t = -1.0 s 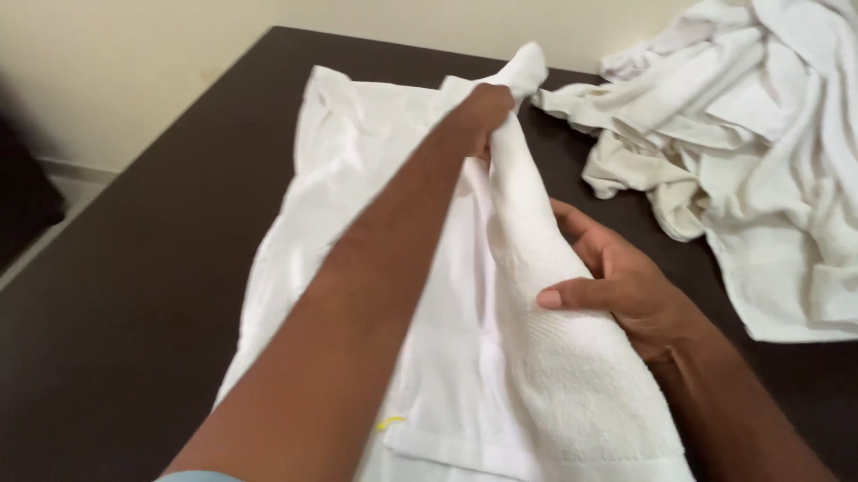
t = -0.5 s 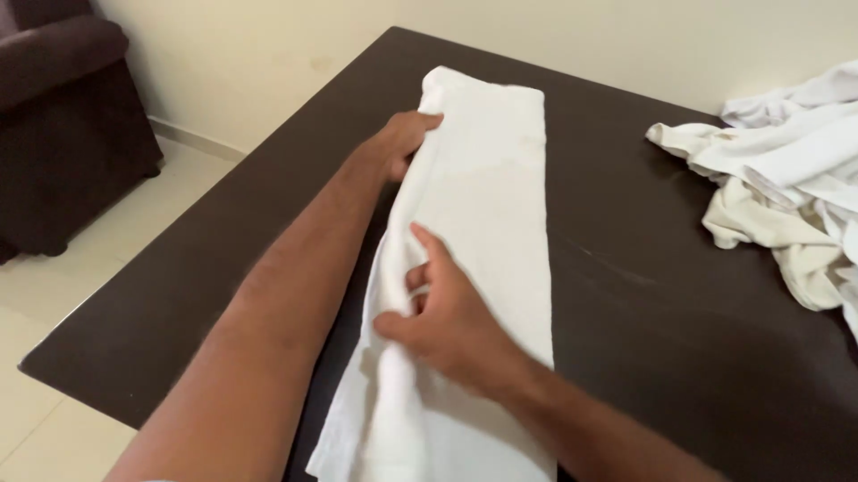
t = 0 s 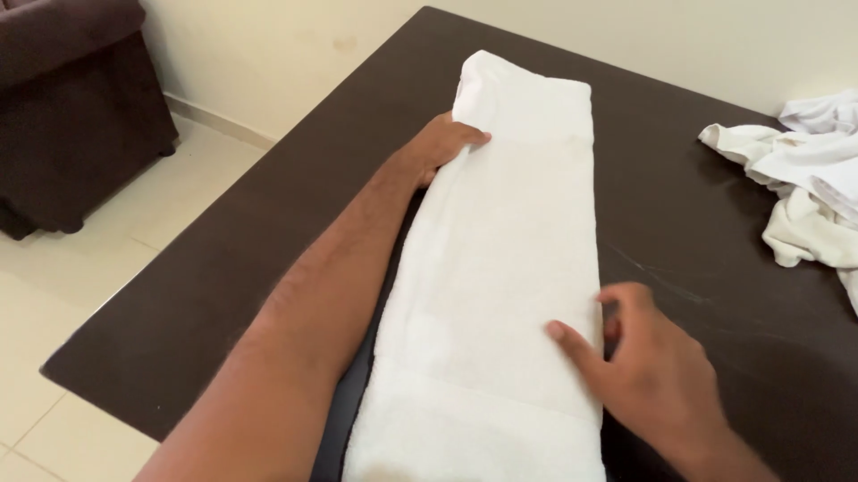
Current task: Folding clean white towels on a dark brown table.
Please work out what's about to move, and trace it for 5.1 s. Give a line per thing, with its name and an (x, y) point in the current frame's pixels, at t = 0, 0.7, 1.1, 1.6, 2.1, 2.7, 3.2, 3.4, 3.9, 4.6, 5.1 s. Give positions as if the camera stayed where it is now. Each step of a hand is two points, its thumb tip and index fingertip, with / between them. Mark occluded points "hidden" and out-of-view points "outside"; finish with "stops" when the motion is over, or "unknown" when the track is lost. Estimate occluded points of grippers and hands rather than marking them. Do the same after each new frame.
white towel: (496, 268) (583, 287) (622, 283) (607, 282) (611, 272) (611, 267) (605, 279) (604, 283) (571, 278) (605, 312) (695, 304)
left hand: (487, 137)/(479, 123) (488, 175)/(474, 143) (484, 193)/(480, 187) (447, 114)/(426, 119) (394, 121)/(385, 123) (436, 151)/(396, 145) (418, 156)/(398, 167) (424, 154)/(411, 165) (408, 126)/(418, 129) (701, 252)/(676, 224) (767, 291)/(779, 239)
right hand: (556, 333)/(612, 308) (687, 365)/(687, 324) (768, 316)/(783, 286) (695, 316)/(725, 273) (712, 309)/(731, 263) (716, 307)/(750, 272) (719, 313)/(746, 270) (653, 318)/(680, 263) (585, 312)/(596, 236) (708, 256)/(649, 263) (773, 273)/(747, 241)

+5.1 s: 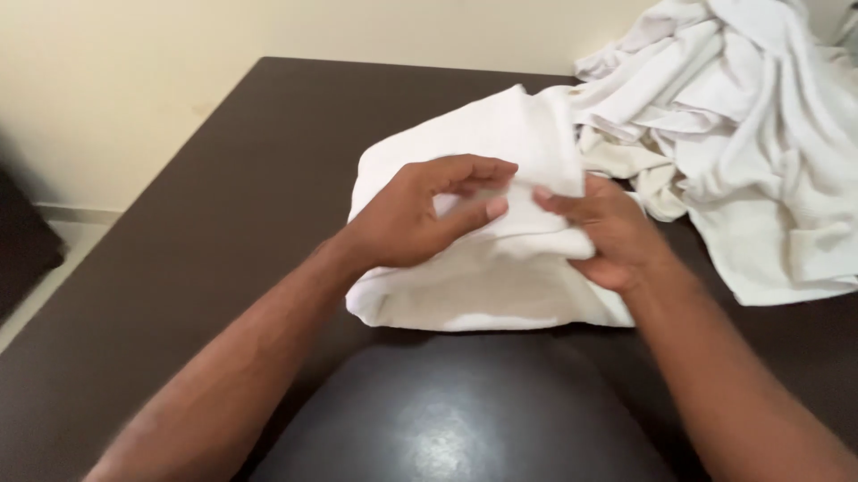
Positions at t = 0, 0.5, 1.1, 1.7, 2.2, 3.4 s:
white towel: (489, 234) (547, 237) (552, 246) (539, 250) (528, 240) (368, 81)
left hand: (499, 206)/(512, 167) (524, 304)/(516, 229) (517, 285)/(502, 226) (517, 264)/(483, 202) (537, 332)/(521, 245) (326, 130)/(314, 98)
right hand: (538, 193)/(524, 176) (634, 251)/(615, 214) (656, 275)/(678, 223) (575, 263)/(594, 209) (594, 342)/(598, 229) (401, 139)/(418, 102)

